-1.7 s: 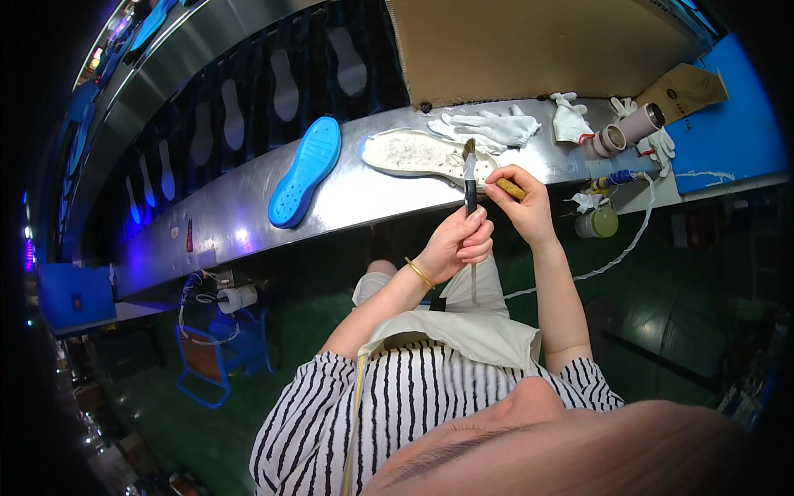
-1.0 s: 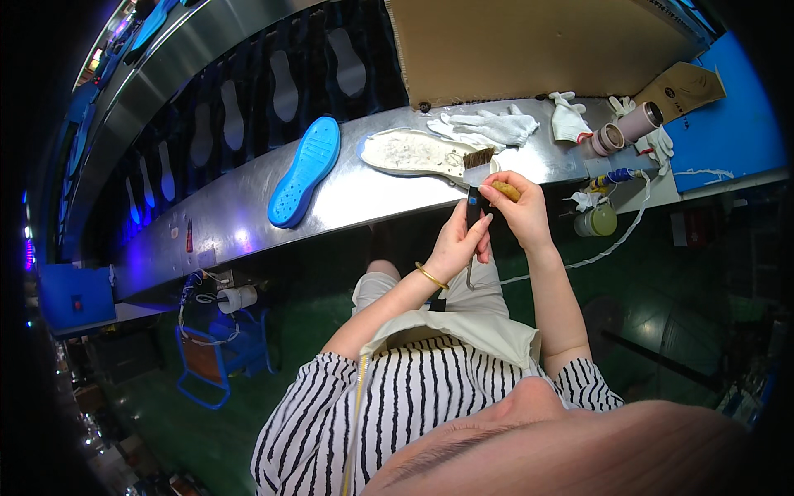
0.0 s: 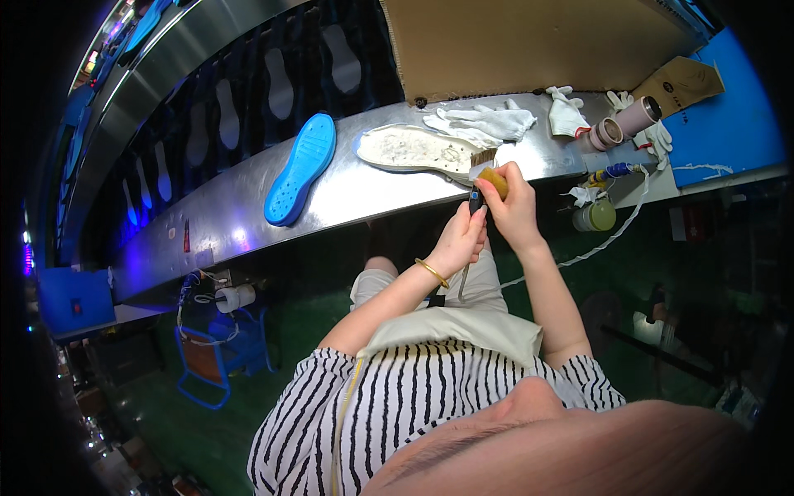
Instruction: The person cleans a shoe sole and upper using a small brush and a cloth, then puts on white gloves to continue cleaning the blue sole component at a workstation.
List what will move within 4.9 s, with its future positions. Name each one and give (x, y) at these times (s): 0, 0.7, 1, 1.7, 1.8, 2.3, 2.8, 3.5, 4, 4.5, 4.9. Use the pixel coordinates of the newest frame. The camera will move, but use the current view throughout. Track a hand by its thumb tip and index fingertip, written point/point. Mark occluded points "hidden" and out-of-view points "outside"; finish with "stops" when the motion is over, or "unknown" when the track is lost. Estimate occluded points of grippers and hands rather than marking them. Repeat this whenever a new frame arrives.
small black-handled brush with hose: (475, 195) (477, 194) (475, 185) (473, 196) (473, 198) (469, 185) (474, 191) (468, 194) (467, 195) (469, 201) (458, 191)
small yellow cleaning pad: (493, 181) (484, 169) (495, 176) (485, 184) (478, 180) (523, 186) (516, 199) (517, 200) (504, 198) (481, 183) (498, 184)
left hand: (483, 211)/(481, 221) (487, 207)/(486, 219) (481, 202)/(482, 216) (483, 211)/(481, 224) (479, 213)/(477, 223) (475, 204)/(479, 219) (481, 210)/(488, 208) (478, 212)/(484, 220) (472, 208)/(477, 222) (478, 211)/(481, 219) (461, 204)/(465, 221)
right hand: (480, 181)/(497, 178) (474, 169)/(490, 164) (486, 177)/(495, 172) (474, 185)/(489, 177) (469, 183)/(484, 177) (529, 178)/(517, 178) (496, 194)/(500, 186) (497, 198)/(509, 191) (488, 200)/(497, 191) (474, 188)/(480, 178) (491, 187)/(491, 186)

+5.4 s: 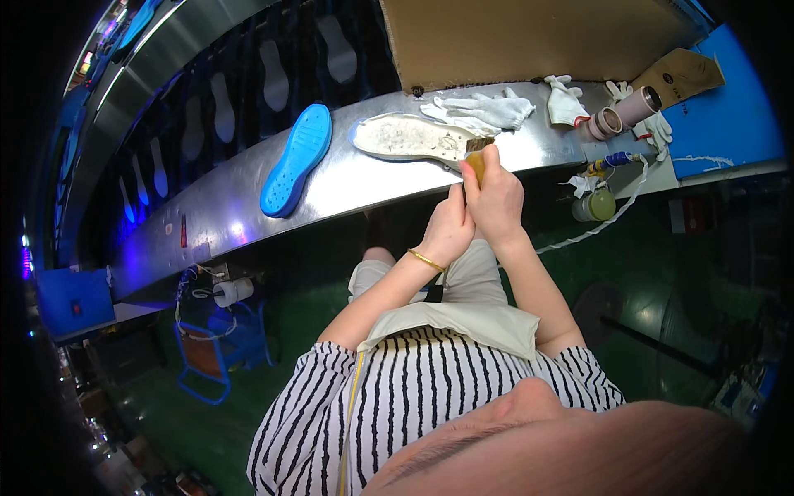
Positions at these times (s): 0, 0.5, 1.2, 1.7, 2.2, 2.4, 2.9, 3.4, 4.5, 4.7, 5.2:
small black-handled brush with hose: (476, 145) (465, 186) (462, 169) (470, 178) (459, 176) (464, 175) (471, 190) (436, 162) (425, 137) (441, 137) (441, 138)
small yellow cleaning pad: (474, 165) (482, 171) (497, 169) (496, 169) (501, 176) (518, 180) (487, 176) (485, 204) (323, 195) (259, 195) (236, 206)
left hand: (474, 202)/(467, 197) (476, 197)/(473, 198) (465, 186)/(469, 199) (466, 192)/(476, 209) (451, 184)/(473, 201) (459, 188)/(479, 196) (483, 204)/(480, 205) (450, 177)/(457, 179) (314, 198)/(317, 189) (254, 198)/(248, 196) (215, 207)/(214, 211)
right hand: (464, 163)/(483, 163) (471, 166)/(484, 162) (504, 156)/(492, 160) (489, 164)/(494, 166) (499, 168)/(497, 171) (516, 169)/(512, 173) (478, 176)/(491, 171) (483, 195)/(476, 195) (464, 165)/(452, 144) (477, 149)/(467, 130) (477, 151)/(470, 138)

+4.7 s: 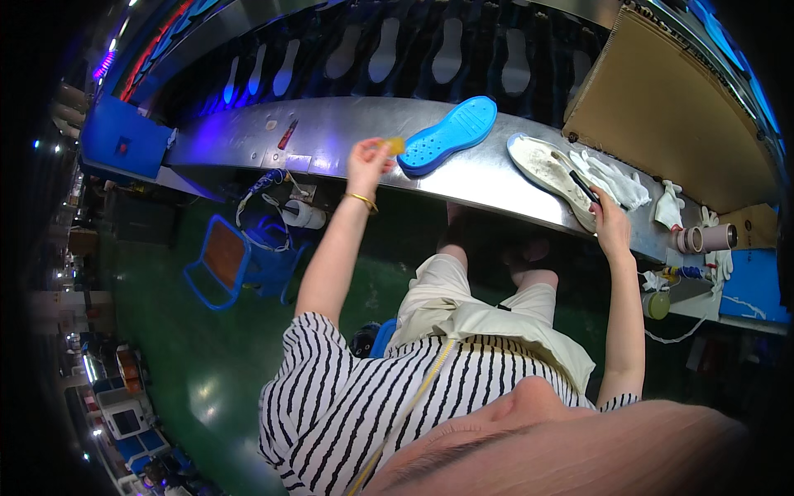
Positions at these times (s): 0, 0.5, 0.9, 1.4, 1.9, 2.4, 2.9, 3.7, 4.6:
small yellow cleaning pad: (392, 146) (358, 143) (332, 141) stops
white work glove: (620, 184) (620, 184) (620, 184) (620, 184) (620, 184) (620, 184) (620, 184) (620, 184) (656, 162)
left hand: (388, 146)/(380, 141) (331, 135)/(325, 138) (318, 112)/(325, 112) (513, 221)/(491, 214) (474, 202)/(461, 211) (473, 207)/(459, 215) (465, 216)/(458, 223) (590, 175)/(591, 170) (649, 144)/(646, 128)
right hand: (596, 208)/(595, 188) (593, 209)/(593, 195) (632, 264)/(636, 259) (664, 285)/(670, 288) (664, 278)/(668, 283) (660, 278)/(665, 280) (659, 275)/(662, 278) (649, 294)/(655, 287) (675, 171)/(678, 161)

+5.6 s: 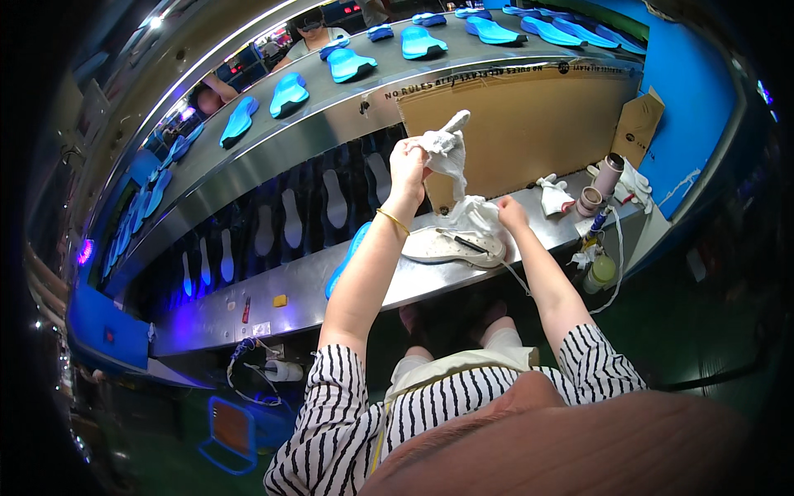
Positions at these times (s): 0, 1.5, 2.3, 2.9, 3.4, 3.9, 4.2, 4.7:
white work glove: (445, 149) (515, 224) stops
white work glove: (476, 213) (426, 277) (420, 295) (421, 316) (407, 317) hidden hidden hidden
left hand: (425, 147)/(428, 139) (451, 303)/(444, 298) (418, 300)/(425, 306) (426, 300)/(442, 301) (396, 293)/(421, 283) (375, 281)/(394, 255) (414, 364)/(420, 349) (404, 395)/(403, 392)
right hand: (489, 200)/(491, 204) (446, 288)/(447, 296) (420, 336)/(429, 338) (414, 358)/(423, 358) (412, 371)/(419, 368) (424, 404)/(412, 402) (445, 428)/(415, 422) (441, 429)/(413, 420)

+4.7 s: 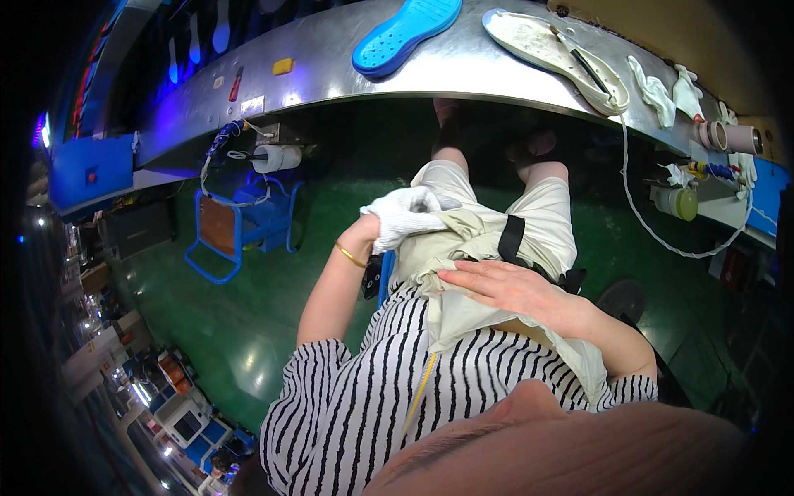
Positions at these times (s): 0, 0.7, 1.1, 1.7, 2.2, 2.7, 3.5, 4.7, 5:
left hand: (441, 227)/(440, 219) (425, 214)/(432, 182) (415, 204)/(418, 178) (375, 121)/(423, 119) (420, 113)/(452, 121) (462, 135)/(476, 136) (613, 157)/(592, 119) (449, 86)/(476, 110) (446, 95)/(462, 117)
right hand: (484, 315)/(451, 286) (491, 315)/(470, 301) (492, 311)/(475, 300) (643, 153)/(639, 149) (674, 98)/(674, 102) (677, 105)/(681, 105) (718, 114)/(705, 96) (724, 105)/(713, 96) (695, 110)/(706, 114)

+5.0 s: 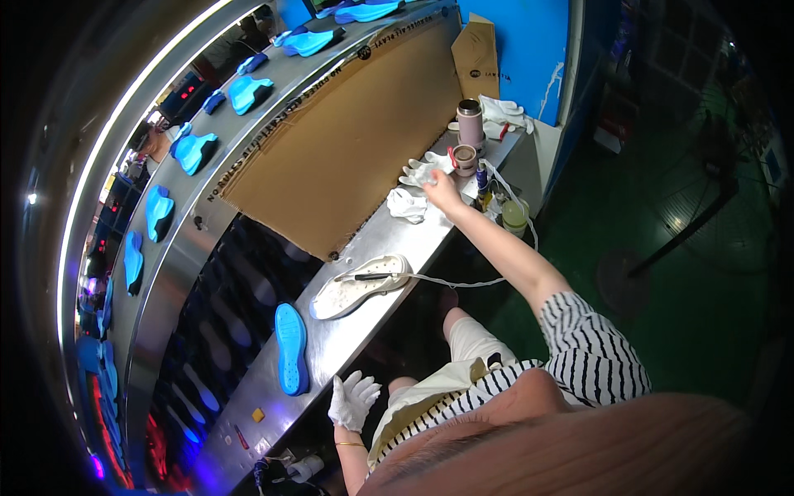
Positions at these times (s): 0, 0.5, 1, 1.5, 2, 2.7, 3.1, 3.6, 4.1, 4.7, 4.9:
white work glove: (505, 113) (505, 113) (491, 99) (466, 177) (375, 333) (396, 364) (364, 358) (358, 382) (349, 383) (314, 350) (319, 352)
left hand: (333, 379)/(360, 374) (364, 367)/(383, 372) (358, 386)/(375, 390) (369, 329)/(373, 306) (356, 345)/(358, 339) (387, 338)/(389, 342) (384, 358)/(387, 357) unknown
right hand: (426, 183)/(433, 168) (498, 128)/(496, 125) (509, 102)/(512, 96) (488, 153)/(481, 140) (390, 270)/(388, 274) (381, 348)/(385, 345) (391, 340)/(377, 336) (371, 377)/(361, 377) (328, 365)/(315, 371) (325, 362)/(313, 372) (324, 360)/(311, 372)

